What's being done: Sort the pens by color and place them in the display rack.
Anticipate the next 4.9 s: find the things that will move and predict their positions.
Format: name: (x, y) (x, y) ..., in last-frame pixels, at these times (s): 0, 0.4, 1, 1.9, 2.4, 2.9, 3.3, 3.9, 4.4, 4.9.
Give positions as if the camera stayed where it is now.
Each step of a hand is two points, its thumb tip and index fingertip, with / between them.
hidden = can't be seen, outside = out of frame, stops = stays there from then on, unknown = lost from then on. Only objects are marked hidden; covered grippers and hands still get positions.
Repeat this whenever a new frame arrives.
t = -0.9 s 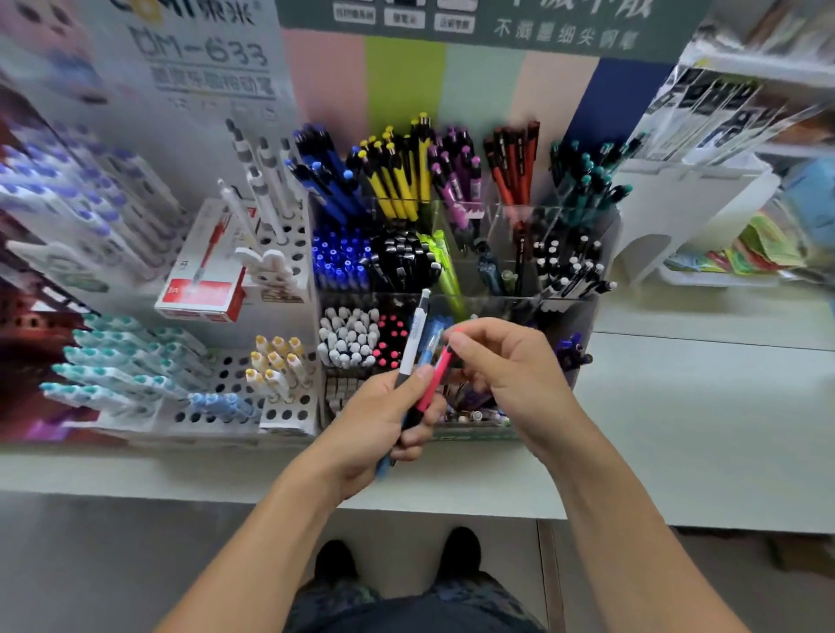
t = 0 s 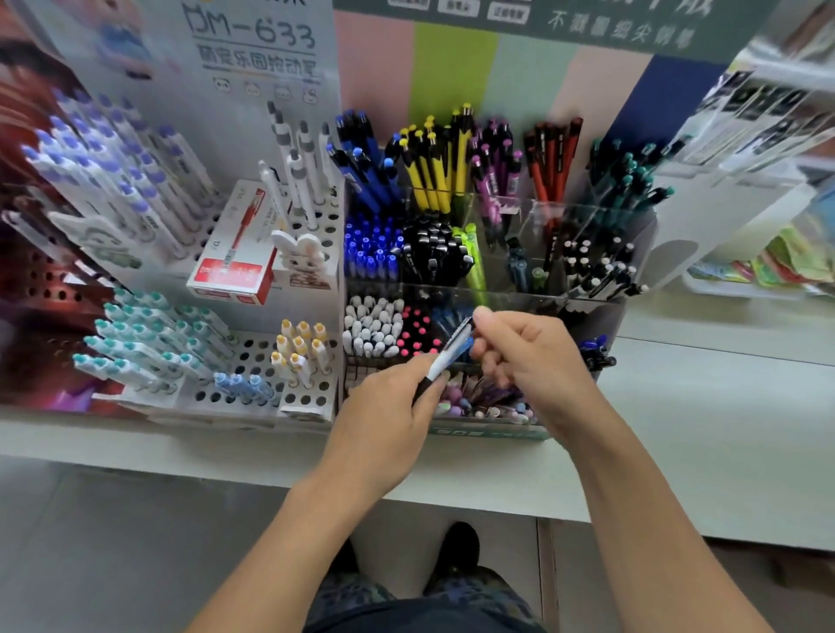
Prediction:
white pen with black grip: (445, 359) (652, 296) hidden hidden hidden hidden hidden hidden hidden hidden
light blue pen: (458, 351) (502, 356) (518, 349) (518, 297) (501, 328) (487, 352) (487, 352) hidden hidden hidden
amber yellow pen: hidden hidden hidden (481, 348) (513, 333) (553, 314) hidden hidden hidden hidden
left hand: (445, 377)/(458, 356) (525, 352)/(538, 367) (530, 350)/(534, 340) (456, 371)/(432, 345) (446, 354)/(449, 331) (454, 332)/(461, 315) (488, 360)/(474, 327) (455, 332)/(447, 318) (447, 346)/(430, 302) (411, 350)/(403, 305)
right hand: (477, 316)/(466, 343) (719, 274)/(712, 281) (637, 260)/(626, 255) (535, 277)/(531, 266) (463, 327)/(455, 302) (583, 298)/(599, 269) (595, 332)/(595, 318) (561, 349)/(586, 311) (486, 331)/(541, 286) (495, 337)/(518, 302)

